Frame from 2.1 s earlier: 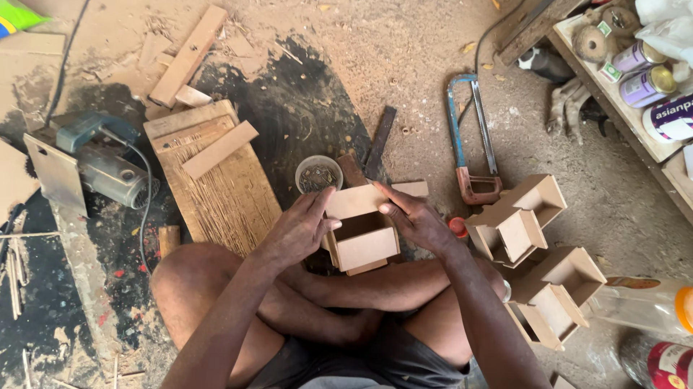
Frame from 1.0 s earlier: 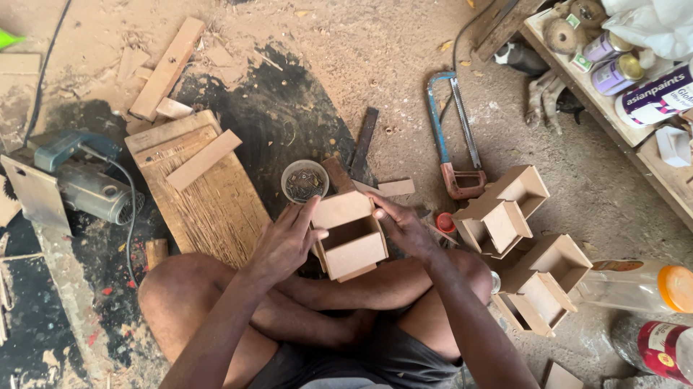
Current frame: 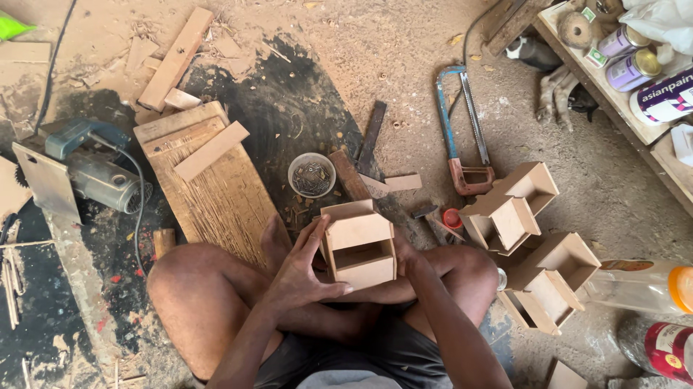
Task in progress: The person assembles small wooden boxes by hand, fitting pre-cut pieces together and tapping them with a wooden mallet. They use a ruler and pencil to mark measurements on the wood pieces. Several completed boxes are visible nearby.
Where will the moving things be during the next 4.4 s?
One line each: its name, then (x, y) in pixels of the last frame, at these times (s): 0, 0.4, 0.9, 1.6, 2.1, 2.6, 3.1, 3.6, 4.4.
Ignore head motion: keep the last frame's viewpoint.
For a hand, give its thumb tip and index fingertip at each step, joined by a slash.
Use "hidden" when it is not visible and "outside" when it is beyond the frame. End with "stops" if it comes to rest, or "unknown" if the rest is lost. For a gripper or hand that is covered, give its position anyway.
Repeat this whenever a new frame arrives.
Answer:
truck-shaped wooden box assembly: (360, 251) (366, 251) (364, 255) (363, 255) (367, 236) (373, 216) (413, 164) (419, 175) (417, 186)
small wooden panel with cut corners: (358, 230) (368, 232) (367, 236) (372, 245) (375, 253) (337, 242) hidden outside (239, 262)
long dark wooden mallet stick: (350, 177) (350, 177) (350, 177) (350, 177) (350, 177) (350, 177) (350, 177) (350, 177) (355, 196)
left hand: (350, 291)/(323, 215) (355, 291)/(327, 214) (349, 296)/(325, 219) (354, 266)/(339, 225) (368, 256)/(353, 242) (317, 233)/(313, 217) (109, 270)/(102, 257) outside (254, 229)/(248, 220)
right hand: (379, 221)/(365, 230) (386, 230)/(373, 235) (382, 235)/(369, 240) (382, 234)/(369, 234) (394, 216)/(379, 219) (406, 203)/(400, 193) (432, 157)/(433, 150) (470, 168)/(490, 160) (371, 224)/(386, 183)

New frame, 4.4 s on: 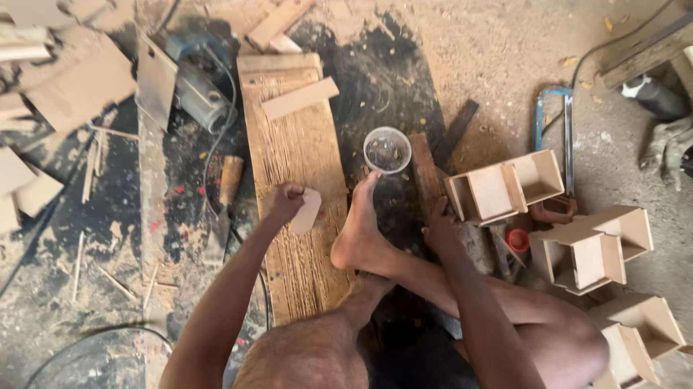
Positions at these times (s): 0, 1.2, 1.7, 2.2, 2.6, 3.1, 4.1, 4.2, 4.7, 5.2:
wooden-handled chisel: (224, 207) (209, 197) (169, 93) (348, 71) (376, 163) (371, 172) (369, 172) (369, 172) (369, 172) (373, 176)
long dark wooden mallet stick: (430, 186) (472, 180) (470, 205) (422, 206) (432, 250) (426, 245) stops
left hand: (309, 197)/(306, 187) (218, 192)/(217, 187) (190, 74)/(181, 58) (396, 99)/(383, 55) (389, 185)/(390, 151) (379, 193)/(386, 159) (379, 191)/(387, 160) stops
right hand: (420, 229)/(448, 193) (480, 220)/(489, 197) (479, 234)/(476, 218) (462, 253)/(461, 233) (470, 293)/(458, 278) (460, 293)/(452, 278) (456, 296)/(449, 283) stops

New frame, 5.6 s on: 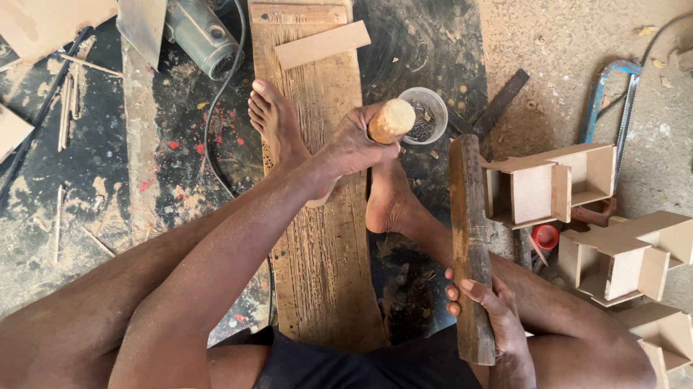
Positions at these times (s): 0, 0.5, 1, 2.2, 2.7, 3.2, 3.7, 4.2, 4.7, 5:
wooden-handled chisel: (389, 123) (392, 142) (389, 142) (380, 139) (374, 139) (368, 134) (265, 35) (201, 94) (231, 146) (199, 155)
long dark wooden mallet stick: (470, 249) (470, 249) (496, 215) (591, 115) (433, 162) (429, 162) (480, 168) (473, 140) (457, 137) (453, 130)
left hand: (398, 147)/(412, 119) (396, 166)/(412, 134) (396, 162)/(409, 136) (395, 161)/(405, 136) (388, 167)/(394, 131) (388, 153)/(392, 127) (317, 38)/outside (318, 100)/(273, 64) (320, 141)/(283, 90) (331, 182)/(338, 159)
right hand: (467, 282)/(459, 265) (467, 282)/(458, 264) (469, 274)/(477, 246) (493, 224)/(528, 183) (446, 238)/(476, 172) (446, 237)/(481, 169) (460, 222)/(512, 159) (457, 200)/(504, 144) (436, 180)/(479, 140) (424, 179)/(470, 141)

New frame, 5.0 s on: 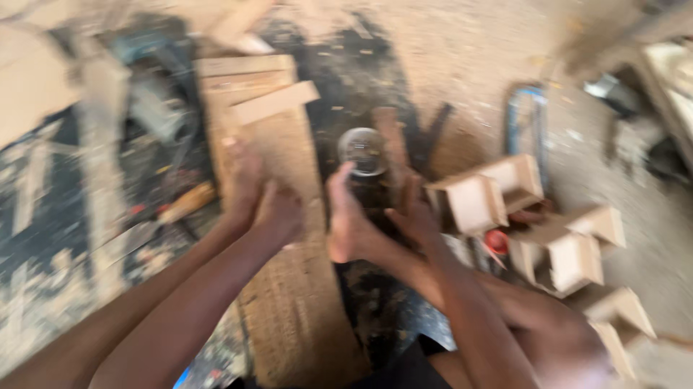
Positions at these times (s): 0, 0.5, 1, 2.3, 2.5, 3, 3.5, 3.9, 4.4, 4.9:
truck-shaped wooden box assembly: (485, 194) (489, 192) (482, 177) (311, 314) (307, 316) (295, 308) (287, 310) (278, 308) (273, 310) (274, 311)
small wooden panel with cut corners: (277, 237) (297, 238) (293, 237) (280, 289) (280, 284) (264, 269) (249, 273) (233, 275) (224, 279) (215, 284)
left hand: (297, 225)/(302, 203) (286, 225)/(289, 217) (277, 221)/(287, 218) (287, 283)/(271, 236) (293, 279)/(272, 231) (283, 272)/(265, 221) (275, 264)/(272, 232) (274, 257)/(270, 230) stops
right hand: (385, 209)/(419, 169) (443, 223)/(503, 188) (480, 200)/(530, 161) (331, 256)/(328, 224) (322, 255)/(321, 218) (336, 242)/(328, 208) (339, 238)/(330, 206) (336, 232)/(326, 202) (335, 228)/(324, 200) (334, 224)/(320, 199)

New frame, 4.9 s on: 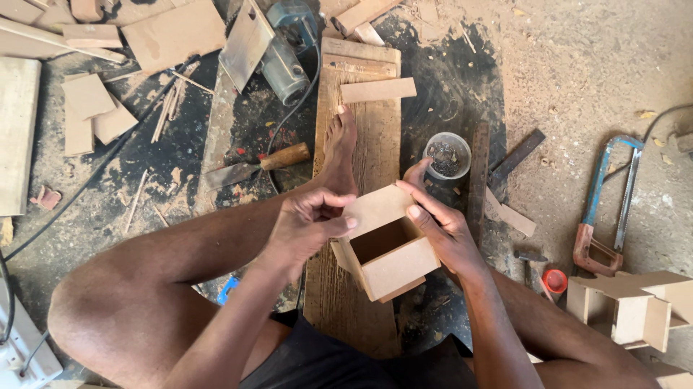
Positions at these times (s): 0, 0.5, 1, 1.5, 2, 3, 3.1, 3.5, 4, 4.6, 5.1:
small wooden panel with cut corners: (378, 209) (378, 211) (375, 214) (376, 216) (378, 220) (379, 218) (379, 219) (379, 222) (377, 225) (375, 225) (375, 217)
left hand: (355, 224)/(355, 204) (353, 236)/(349, 201) (354, 244)/(348, 202) (355, 246)/(347, 202) (358, 252)/(350, 206) (354, 254)/(349, 205) (355, 254)/(350, 206) (354, 255)/(350, 207) (354, 260)/(349, 211) (350, 256)/(344, 209) (353, 250)/(344, 204)
right hand: (413, 213)/(403, 188) (413, 212)/(401, 191) (410, 216)/(399, 195) (422, 216)/(400, 195) (417, 226)/(407, 199) (420, 226)/(411, 199) (419, 227)/(410, 201) (422, 225)/(410, 199) (420, 225)/(410, 203) (422, 227)/(402, 202) (420, 222)/(406, 198)

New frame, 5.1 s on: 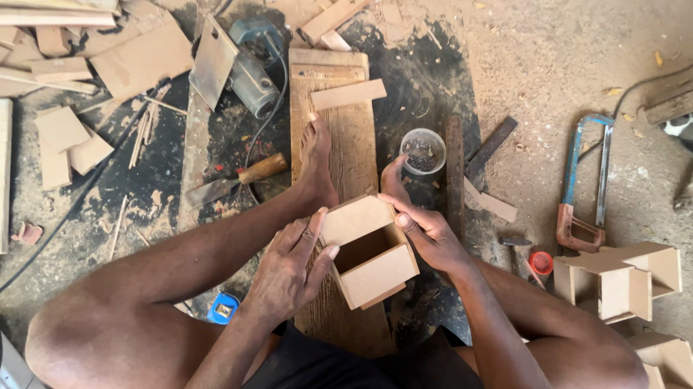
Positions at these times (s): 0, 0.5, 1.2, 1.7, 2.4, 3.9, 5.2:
truck-shaped wooden box assembly: (368, 261) (368, 268) (519, 169) (531, 194) (565, 195) stops
small wooden panel with cut corners: (355, 219) (353, 232) (459, 202) (477, 185) (525, 185) stops
left hand: (333, 254)/(320, 210) (317, 266)/(315, 223) (345, 152)/(337, 141) (333, 151)/(328, 145) (329, 148)/(328, 145) (320, 133)/(334, 143) (325, 120)/(367, 139)
right hand: (398, 219)/(384, 197) (388, 204)/(384, 167) (550, 189)/(535, 179) (545, 210)/(563, 221) (525, 225)/(527, 208) (385, 151)/(368, 142) (339, 153)/(354, 121)

